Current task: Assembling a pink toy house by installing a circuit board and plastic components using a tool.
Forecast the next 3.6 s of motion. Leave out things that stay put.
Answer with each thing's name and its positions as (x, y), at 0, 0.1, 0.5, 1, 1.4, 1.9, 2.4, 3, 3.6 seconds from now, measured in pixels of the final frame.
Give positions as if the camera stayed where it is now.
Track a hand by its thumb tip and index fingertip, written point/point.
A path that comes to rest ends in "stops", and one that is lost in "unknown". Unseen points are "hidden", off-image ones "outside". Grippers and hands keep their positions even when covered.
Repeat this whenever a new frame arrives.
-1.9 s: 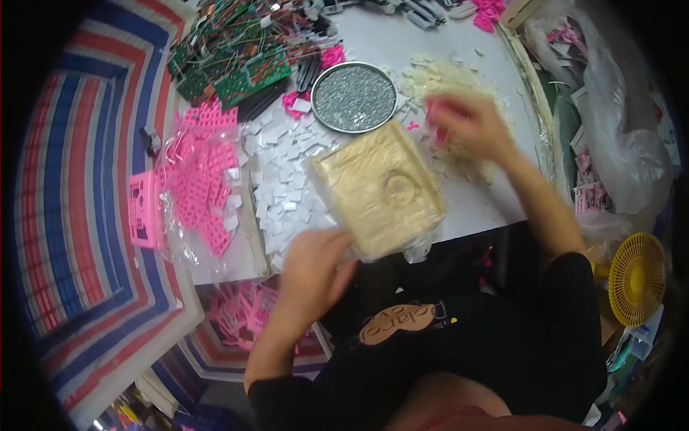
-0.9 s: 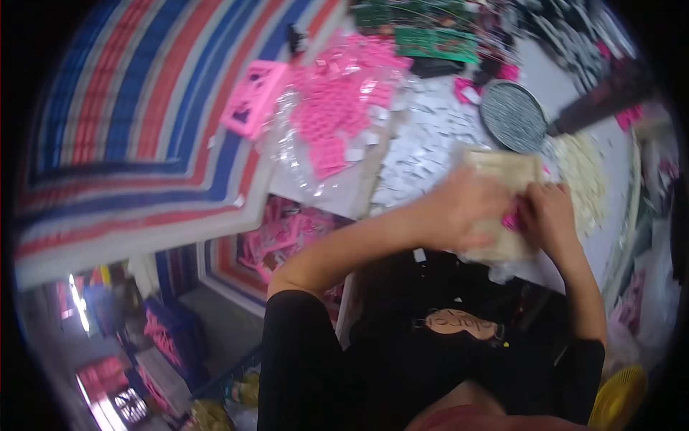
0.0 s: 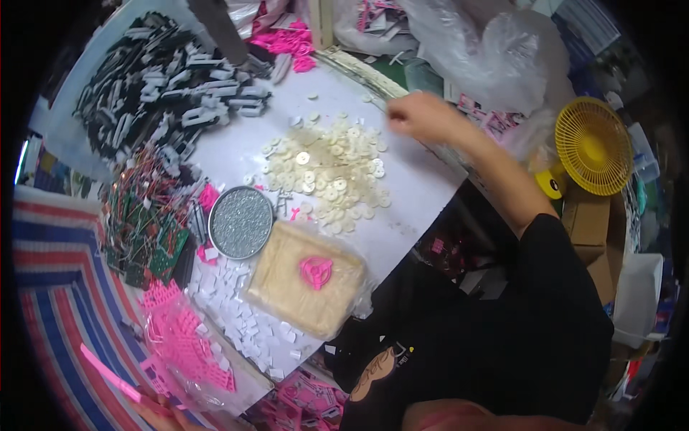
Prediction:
pink plastic toy house panel: (116, 379) (134, 370) (205, 319) (214, 307) (202, 278) (227, 293) (244, 306) (255, 317) (235, 321)
printed Hello Kitty face card: hidden hidden hidden hidden (205, 364) (226, 321) (249, 326) (264, 331) (244, 331)
left hand: (139, 399)/(129, 387) (151, 393)/(134, 377) (197, 354)/(168, 340) (272, 344)/(219, 336) (252, 344)/(233, 319) (251, 332)/(188, 345) (279, 329)/(204, 327) (213, 348)/(208, 328) (200, 365)/(209, 347)
right hand: (393, 125)/(394, 120) (451, 102)/(453, 98) (463, 109)/(451, 80) (400, 13)/outside (229, 352)/(182, 335) (252, 302)/(231, 273) (260, 317)/(239, 288) (283, 331)/(239, 294) (308, 326)/(274, 303)

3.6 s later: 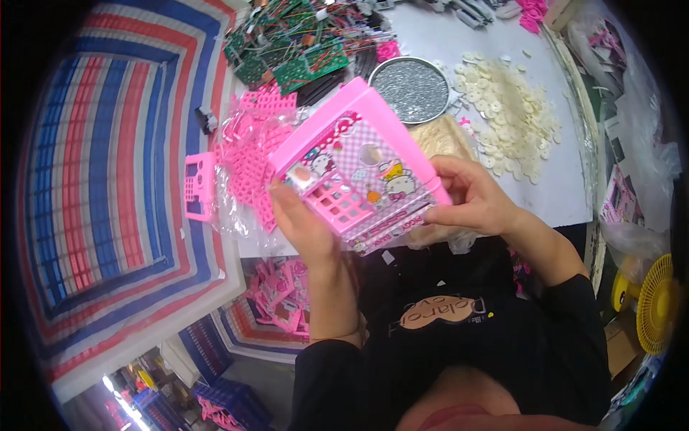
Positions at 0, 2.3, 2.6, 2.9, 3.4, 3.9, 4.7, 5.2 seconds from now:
pink plastic toy house panel: (361, 164) (430, 178) stops
dark electric screwdriver: outside outside outside outside hidden hidden (560, 153) (552, 146)
left hand: (276, 183)/(300, 172) (432, 212)/(445, 192) (425, 207)/(430, 191) (428, 206)/(433, 191) (425, 173)/(423, 163) (422, 85)/(411, 86) (444, 205)/(444, 198) (450, 212)/(445, 194)
right hand: (429, 222)/(407, 177) (463, 82)/(463, 77) (461, 175)/(462, 163) (455, 185)/(458, 178) (458, 182)/(459, 173) outside (499, 188)/(496, 148) (468, 173)/(477, 150)

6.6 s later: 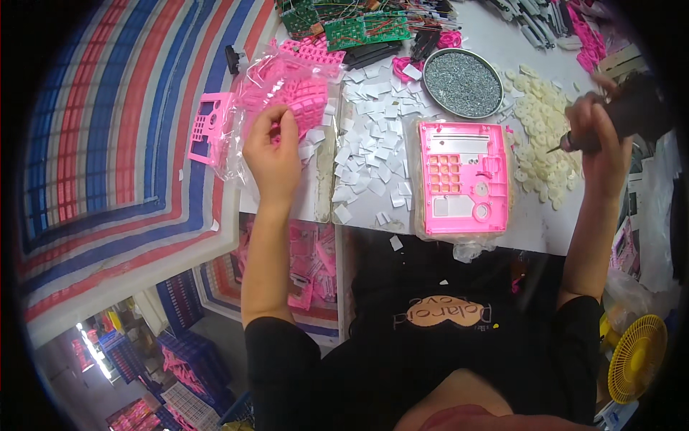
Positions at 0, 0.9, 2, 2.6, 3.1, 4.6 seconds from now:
dark electric screwdriver: (624, 113) hidden (623, 74) stops
brown-backed circuit board with wires: hidden hidden hidden (399, 108) (379, 162) (386, 168)
left hand: (290, 118)/(289, 114) (417, 202)/(420, 187) (355, 33)/(332, 33) (383, 119)/(398, 100) (375, 172)/(386, 149) (376, 174)/(384, 149)
right hand: (588, 106)/(587, 78) (446, 173)/(446, 162) (442, 242)/(432, 173) (431, 101)/(412, 101) (447, 142)/(448, 146) (472, 207)/(471, 203)

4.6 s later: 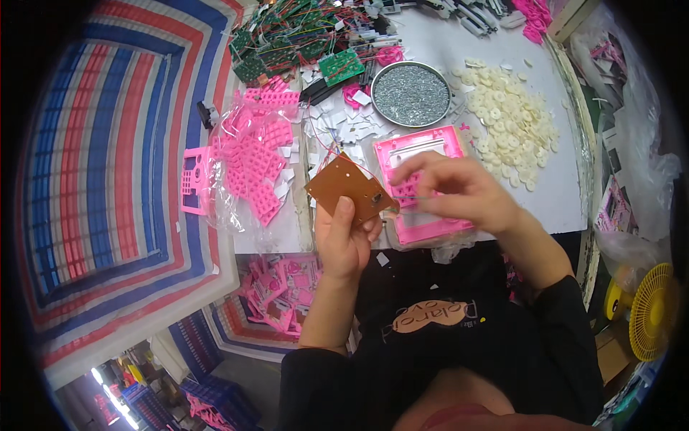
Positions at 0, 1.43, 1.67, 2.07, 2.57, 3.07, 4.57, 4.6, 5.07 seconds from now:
dark electric screwdriver: (522, 41) (522, 41) (522, 41) (522, 41) (522, 41) (522, 41) (522, 41) (522, 41) (476, 44)
brown-backed circuit board with wires: (349, 191) (421, 183) (414, 185) (412, 185) (417, 182) (411, 175) stops
left hand: (340, 198)/(346, 173) (415, 276)/(417, 238) (397, 260)/(394, 234) (383, 228)/(380, 223) (419, 236)/(413, 200) (411, 184)/(407, 172) (415, 195)/(413, 191) (414, 195)/(412, 192) (417, 195)/(418, 189)
right hand: (432, 211)/(432, 206) (424, 178)/(411, 162) (417, 179)/(412, 161) (414, 178)/(409, 161) (445, 148)/(430, 101) (430, 225)/(422, 183) (442, 218)/(423, 188) (454, 206)/(436, 178) (460, 8)/outside

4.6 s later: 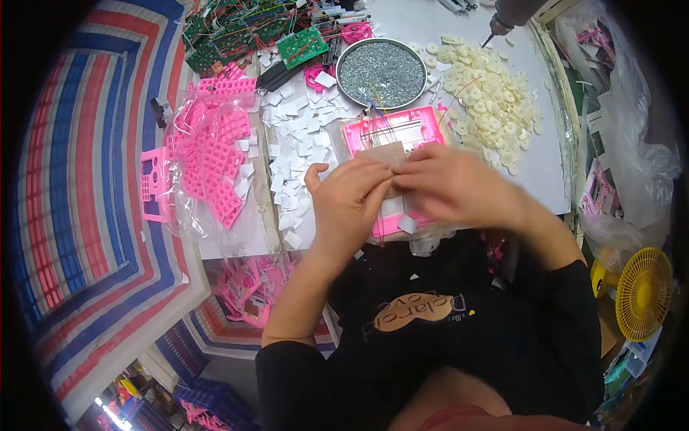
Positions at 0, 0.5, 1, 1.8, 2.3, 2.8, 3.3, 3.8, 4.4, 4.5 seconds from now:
dark electric screwdriver: (517, 12) (470, 14) (501, 120) (503, 125) (489, 106) (524, 131) (531, 104) (498, 157) (521, 135) (523, 129)
left hand: (387, 184)/(385, 180) (390, 183)/(391, 177) (396, 183)/(394, 178) (395, 184)/(392, 179) (395, 189)/(387, 186) (395, 184)/(393, 181) (370, 64)/(365, 59) (367, 49)/(360, 52) (367, 52)/(369, 53) (371, 50)/(367, 51)
right hand: (433, 195)/(412, 164) outside (403, 169)/(399, 132) (398, 160)/(405, 131) (385, 140)/(399, 124) (420, 178)/(410, 136) (423, 144)/(420, 108) (387, 199)/(396, 167) (399, 183)/(408, 150) (402, 178)/(408, 141)

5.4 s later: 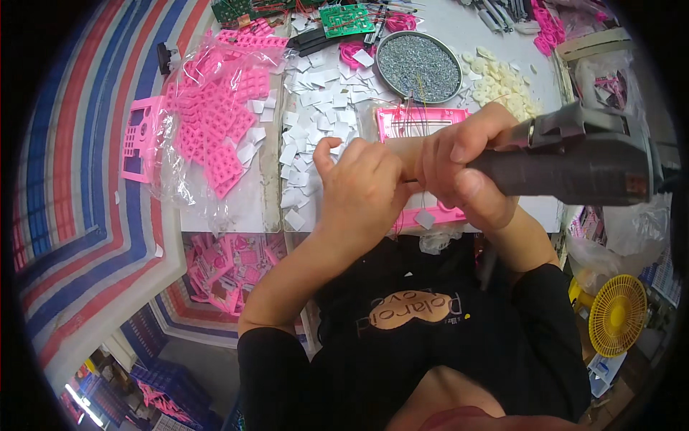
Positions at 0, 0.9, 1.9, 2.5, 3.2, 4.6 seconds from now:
dark electric screwdriver: (560, 162) (516, 60) hidden (479, 50) stops
left hand: (409, 188)/(396, 171) (423, 219)/(420, 208) (392, 204)/(395, 202) (397, 207)/(395, 202) (413, 201)/(411, 201) (377, 235)/(372, 242)
right hand: (452, 178)/(462, 145) (421, 123)/(416, 72) (420, 199)/(421, 189) (421, 197)/(424, 186) (429, 210)/(428, 192) (421, 217)/(417, 203)

